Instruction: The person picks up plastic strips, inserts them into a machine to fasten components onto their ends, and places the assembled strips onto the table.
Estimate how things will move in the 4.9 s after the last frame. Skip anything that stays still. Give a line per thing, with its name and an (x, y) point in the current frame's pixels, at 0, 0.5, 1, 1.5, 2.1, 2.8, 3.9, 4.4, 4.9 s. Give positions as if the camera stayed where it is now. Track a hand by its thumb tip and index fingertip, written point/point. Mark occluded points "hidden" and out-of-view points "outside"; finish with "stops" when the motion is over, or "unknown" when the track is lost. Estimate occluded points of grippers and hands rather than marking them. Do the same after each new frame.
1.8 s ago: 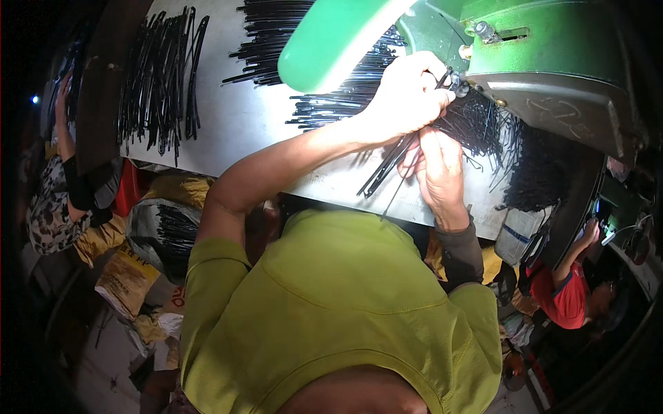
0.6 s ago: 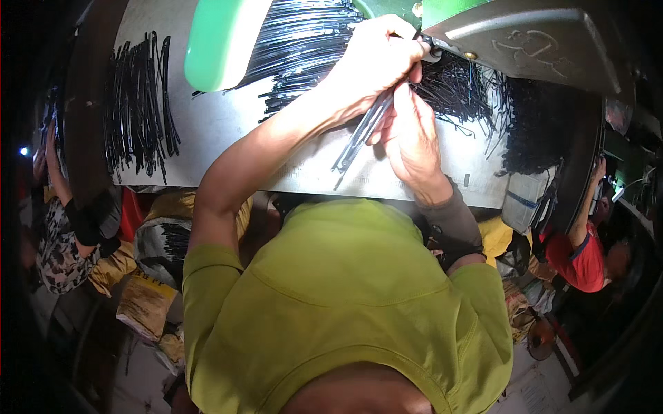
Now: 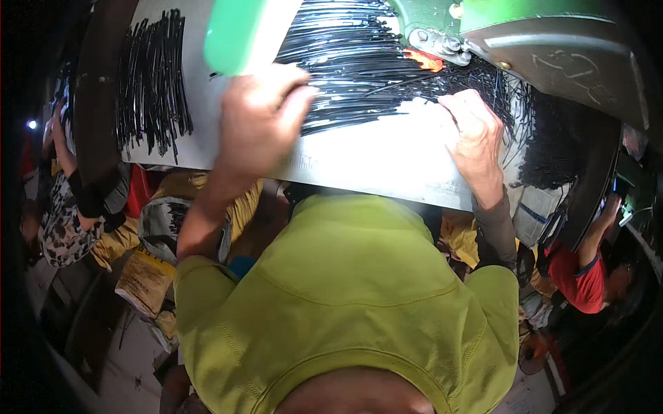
short black strip: hidden hidden (410, 54) (421, 43) (449, 45) (454, 47) (456, 47) (412, 114) (430, 158)
left hand: (307, 85)/(300, 69) (398, 82)/(406, 75) (414, 59)/(417, 47) (418, 52)/(418, 38) (427, 62)/(444, 41) (438, 65)/(440, 50) (435, 80)/(444, 57) (355, 21)/(358, 15) (331, 19)/(337, 11)
right hand: (446, 113)/(446, 103) (450, 110)/(448, 100) (438, 95)/(437, 84) (432, 74)/(435, 64) (454, 72)/(450, 62) (457, 71)/(453, 61) (461, 61)/(446, 56) (419, 110)/(412, 97) (436, 158)/(435, 146)

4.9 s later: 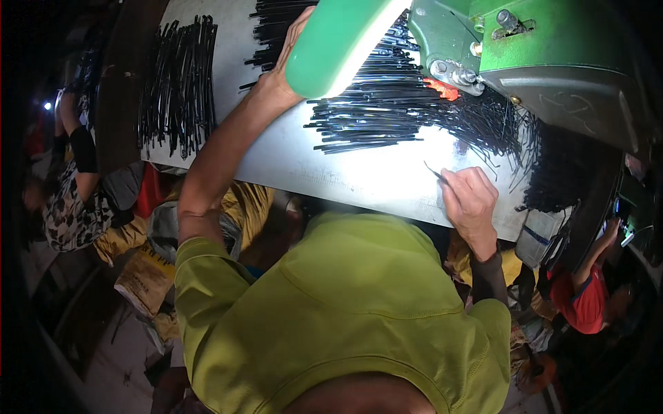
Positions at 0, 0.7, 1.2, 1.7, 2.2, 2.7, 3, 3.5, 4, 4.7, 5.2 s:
short black strip: (443, 181) (456, 117) (460, 115) (471, 122) (471, 119) (471, 120) (472, 119) (459, 114) (439, 105) (444, 107) hidden
long black strip: hidden (435, 64) (442, 71) (450, 76) (451, 73) (452, 74) (455, 74) (447, 79) (431, 92) (434, 99) (454, 62)
left hand: (363, 45)/(370, 39) (410, 86)/(435, 62) (416, 89)/(441, 67) (423, 91)/(448, 69) (428, 88)/(452, 70) (429, 87)/(453, 70) (430, 93)/(454, 71) (425, 109)/(442, 84) (410, 100)/(402, 124) (415, 105)/(406, 110) (439, 52)/(450, 57)
right hand: (449, 181)/(449, 171) (445, 107)/(445, 97) (450, 104)/(448, 94) (463, 107)/(460, 99) (463, 106)/(459, 97) (465, 106)/(460, 98) (465, 105)/(460, 99) (471, 103)/(457, 101) (468, 94)/(445, 90) (479, 99)/(457, 90) (521, 111)/(508, 94)

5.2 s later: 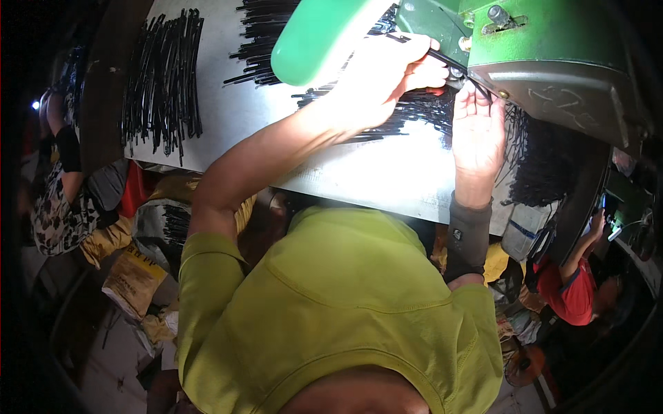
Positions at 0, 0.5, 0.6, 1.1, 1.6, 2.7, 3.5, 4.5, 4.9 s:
long black strip: (440, 57) (437, 56) (439, 57) (447, 71) (434, 143) (392, 140) (388, 131) (408, 131) (408, 125)
thin black rod: hidden hidden hidden hidden (518, 129) (452, 169) (454, 158) (407, 164) (402, 167)
left hand: (426, 46)/(437, 51) (429, 47)/(437, 52) (430, 46)/(437, 51) (418, 40)/(430, 48) (430, 95)/(430, 98) (439, 90)/(447, 76) (445, 87)/(452, 72) (460, 80)/(455, 70) (460, 80)/(448, 75)
right hand: (507, 106)/(495, 89) (506, 106)/(491, 88) (507, 106)/(491, 90) (499, 132)/(480, 119) (515, 140)/(518, 130) (458, 94)/(452, 90) (461, 93)/(449, 107) (442, 108)/(422, 119) (428, 127)/(407, 144)

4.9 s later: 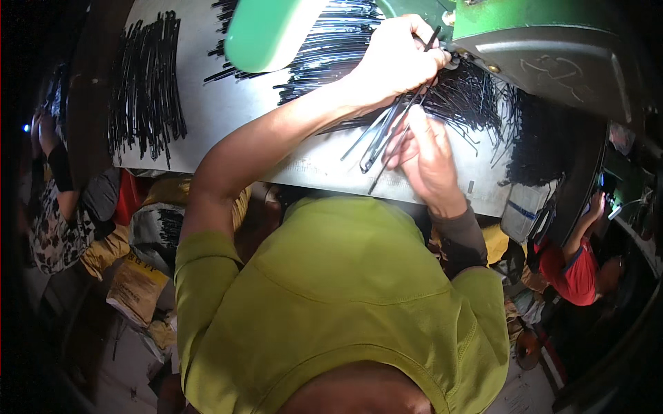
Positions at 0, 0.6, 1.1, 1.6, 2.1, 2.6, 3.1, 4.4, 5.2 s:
long black strip: (396, 109) (188, 86) stops
short black strip: hidden hidden (342, 129) (368, 86) (391, 60) (410, 51) (410, 49) (443, 52) (444, 152)
left hand: (447, 59)/(435, 54) (197, 49)/(190, 37) (337, 145)/(339, 138) (355, 94)/(356, 90) (393, 67)/(395, 52) (407, 57)/(408, 48) (405, 55)/(407, 47) (418, 84)/(429, 56) (389, 61)/(404, 44)
right hand: (417, 110)/(397, 129) (445, 113)/(447, 103) (446, 114)/(445, 106) (448, 127)/(448, 120) (436, 116)/(435, 105) (419, 80)/(420, 71) (424, 84)/(424, 74) (445, 69)/(429, 65) (446, 145)/(444, 140)

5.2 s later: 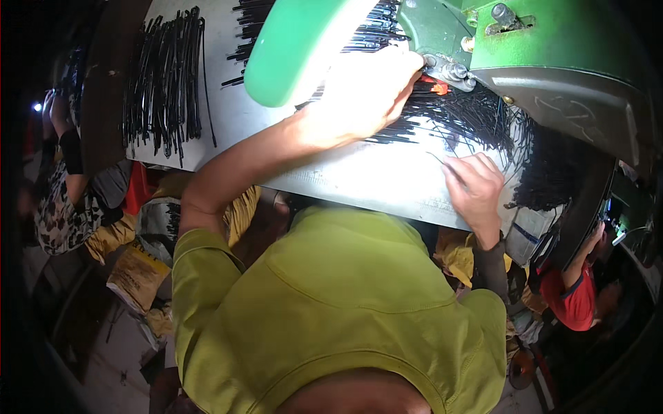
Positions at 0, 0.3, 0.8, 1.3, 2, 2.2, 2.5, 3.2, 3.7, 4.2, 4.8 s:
short black strip: (454, 173) (455, 131) (450, 121) (465, 118) (459, 111) (425, 101) (422, 100) hidden hidden hidden hidden
long black strip: (423, 65) (431, 71) (432, 69) (455, 73) (455, 73) (415, 88) (417, 84) (428, 65) (437, 55) stops
left hand: (406, 79)/(422, 64) (424, 80)/(428, 67) (429, 77)/(431, 63) (447, 85)/(450, 71) (426, 102)/(435, 71) (400, 103)/(394, 105) (391, 95)/(389, 108) (389, 56)/(402, 57) (418, 40)/(432, 47) (424, 48)/(436, 50) (420, 49)/(432, 49)
right hand: (456, 166)/(455, 161) (439, 114)/(439, 110) (443, 99)/(440, 92) (460, 96)/(453, 92) (459, 93)/(447, 92) (461, 95)/(440, 93) (455, 89)/(432, 85) (514, 110)/(498, 93) stops

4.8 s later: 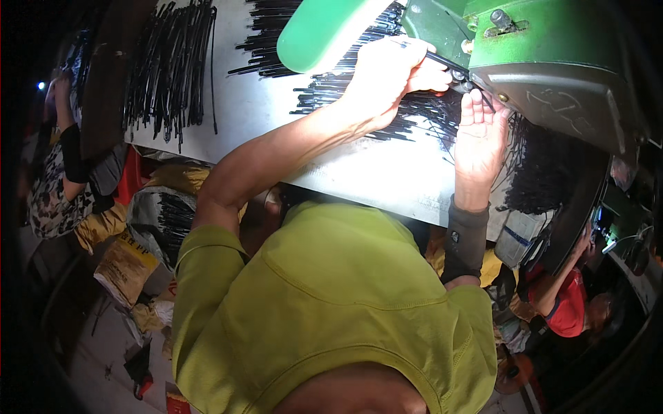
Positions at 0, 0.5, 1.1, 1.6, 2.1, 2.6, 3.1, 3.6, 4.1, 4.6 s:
long black strip: (440, 59) (439, 64) (441, 139) (400, 132) (392, 134) (394, 138) (393, 139) (400, 135) (405, 138) (411, 132)
thin black rod: hidden hidden hidden hidden (450, 172) (449, 172) (447, 165) (413, 163) (411, 170) (415, 169)
left hand: (424, 50)/(435, 52) (424, 43)/(430, 54) (432, 97)/(429, 91) (434, 89)/(435, 90) (443, 90)/(443, 85) (447, 94)/(453, 72) (454, 92)/(460, 75) (448, 94)/(453, 74) (447, 90)/(447, 79) (460, 81)/(453, 73)
right hand: (511, 115)/(492, 96) (506, 122)/(470, 102) (540, 146)/(545, 141) (453, 111)/(460, 95) (459, 94)/(453, 91) (459, 93)/(450, 90) (464, 88)/(453, 88) (434, 114)/(415, 131) (428, 119)/(410, 137) (444, 106)/(422, 121)

